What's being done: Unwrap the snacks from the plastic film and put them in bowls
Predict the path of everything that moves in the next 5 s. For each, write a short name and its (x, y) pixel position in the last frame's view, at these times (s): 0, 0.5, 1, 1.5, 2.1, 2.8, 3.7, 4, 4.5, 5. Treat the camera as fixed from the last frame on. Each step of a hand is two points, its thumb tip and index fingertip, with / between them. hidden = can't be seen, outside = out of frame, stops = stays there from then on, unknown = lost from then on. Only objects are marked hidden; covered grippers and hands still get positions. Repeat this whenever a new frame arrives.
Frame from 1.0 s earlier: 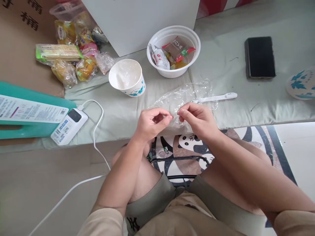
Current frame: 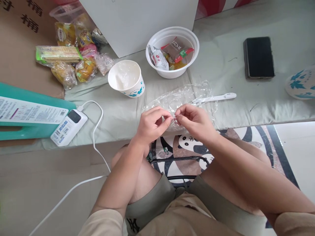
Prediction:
clear plastic film sheet: (181, 100) (185, 101) (177, 103) (178, 105) (177, 106) (178, 103) (181, 99) (179, 99) (178, 100) (182, 98)
left hand: (172, 117)/(171, 121) (162, 108)/(158, 112) (158, 107)/(156, 114) (160, 109)/(162, 116) (158, 108)/(164, 111) (163, 112)/(166, 112) (174, 119)/(176, 120) (174, 118)/(174, 121) (176, 117)/(170, 120) (174, 119)/(170, 122)
right hand: (175, 117)/(175, 117) (173, 120)/(174, 110) (180, 112)/(177, 119) (184, 112)/(187, 125) (183, 113)/(187, 126) (186, 114)/(179, 110) (174, 121)/(174, 123) (176, 121)/(173, 124) (183, 117)/(181, 123) (179, 119)/(178, 124)

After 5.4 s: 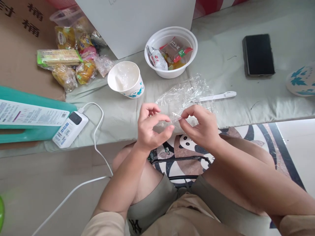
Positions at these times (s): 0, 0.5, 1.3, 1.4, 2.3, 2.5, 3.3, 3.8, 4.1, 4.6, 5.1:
clear plastic film sheet: (183, 98) (185, 96) (187, 97) (187, 97) (184, 101) (182, 105) (176, 109) (175, 108) (174, 107) (171, 108) (170, 111)
left hand: (174, 126)/(170, 122) (173, 118)/(175, 123) (176, 119)/(176, 124) (176, 118)/(176, 125) (174, 122)/(168, 116) (172, 120)/(169, 115) (166, 118)/(168, 120) (163, 113)/(164, 116) (163, 115)/(164, 118) (146, 110)/(143, 113) (122, 101)/(122, 106)
right hand: (184, 118)/(183, 122) (180, 125)/(179, 121) (178, 121)/(178, 126) (178, 121)/(179, 127) (182, 121)/(182, 123) (184, 114)/(186, 115) (190, 103)/(190, 99) (181, 112)/(180, 119) (181, 109)/(187, 121) (209, 108)/(197, 102) (207, 100)/(202, 107)

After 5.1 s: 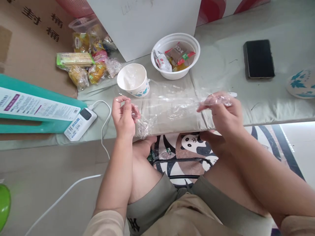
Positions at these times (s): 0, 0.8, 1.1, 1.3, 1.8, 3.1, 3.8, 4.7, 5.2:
clear plastic film sheet: (172, 108) (183, 103) (176, 104) (181, 101) (180, 105) (175, 142) (178, 109) (183, 115) (177, 115)
left hand: (130, 98)/(129, 103) (149, 93)/(147, 95) (145, 95)/(144, 98) (143, 97)/(143, 98) (146, 98)/(143, 97) (159, 111)/(160, 101) (168, 105)/(156, 95) (178, 122)/(174, 113) (167, 105)/(166, 104)
right hand: (207, 99)/(202, 105) (232, 79)/(221, 93) (201, 99)/(205, 99) (219, 89)/(221, 88) (214, 90)/(217, 88) (175, 138)/(180, 139) (184, 119)/(186, 94) (190, 115)/(193, 119) (181, 116)/(184, 122)

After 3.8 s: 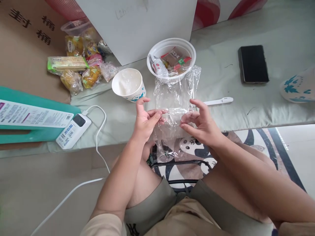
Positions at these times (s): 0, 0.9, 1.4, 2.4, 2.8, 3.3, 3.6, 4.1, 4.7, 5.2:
clear plastic film sheet: (175, 115) (180, 122) (175, 121) (172, 117) (174, 124) (177, 128) (164, 119) (131, 80) (128, 84) (128, 84)
left hand: (164, 112)/(152, 101) (176, 129)/(171, 119) (164, 113)/(163, 110) (168, 121)/(159, 102) (179, 126)/(172, 110) (175, 120)/(175, 115) (165, 121)/(156, 116) (129, 92)/(130, 86) (75, 55)/(81, 49) (106, 80)/(94, 77)
right hand: (181, 126)/(183, 101) (187, 123)/(190, 127) (178, 123)/(181, 129) (179, 123)/(183, 108) (177, 128)/(179, 125) (184, 121)/(181, 122) (181, 124)/(173, 122) (181, 126)/(176, 127) (183, 126)/(179, 130) (178, 124)/(176, 131)

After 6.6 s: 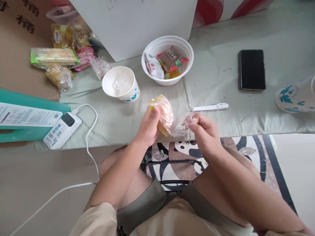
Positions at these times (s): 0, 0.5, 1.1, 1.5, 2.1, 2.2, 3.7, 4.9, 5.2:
yellow snack packet: (150, 109) (149, 110) (163, 129) (166, 129) (170, 117) (169, 117) (180, 116) (186, 107) (188, 110)
clear plastic film wrapping: (172, 123) (159, 125) (163, 144) (166, 141) (176, 106) (175, 106) (183, 127) (175, 119) (168, 121)
right hand: (187, 123)/(193, 131) (181, 123)/(186, 125) (182, 124)/(187, 126) (197, 106)/(202, 106) (176, 121)/(181, 123) (177, 120)/(182, 123) (178, 116)/(185, 113) (197, 103)/(196, 99) (196, 102)/(194, 99)

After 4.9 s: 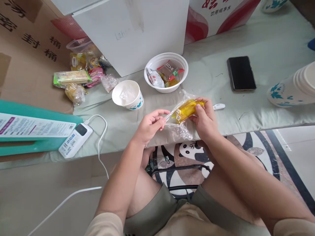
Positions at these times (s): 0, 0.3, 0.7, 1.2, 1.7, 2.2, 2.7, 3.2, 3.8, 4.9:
yellow snack packet: (187, 110) (188, 112) (217, 120) (175, 66) (166, 70) stops
clear plastic film wrapping: (177, 121) (172, 122) (163, 128) (163, 138) (166, 133) (168, 126) (177, 111) (176, 107) (170, 112) (173, 143)
white craft knife: (216, 108) (216, 108) (216, 108) (216, 108) (212, 107) (215, 101) (209, 111) stops
left hand: (169, 120)/(170, 114) (154, 115)/(154, 113) (148, 108)/(139, 116) (159, 117)/(150, 122) (152, 127)/(149, 124) (142, 116)/(143, 110) (147, 108)/(141, 106) (146, 104)/(146, 115) (132, 111)/(129, 108) (156, 123)/(160, 111)
right hand: (195, 104)/(195, 102) (194, 103)/(193, 102) (223, 107)/(211, 103) (183, 38)/(189, 28) (189, 114)/(187, 114) (193, 108)/(194, 111) (218, 87)/(219, 95) (216, 87)/(216, 88) (204, 101)/(205, 102) (175, 135)/(172, 130)

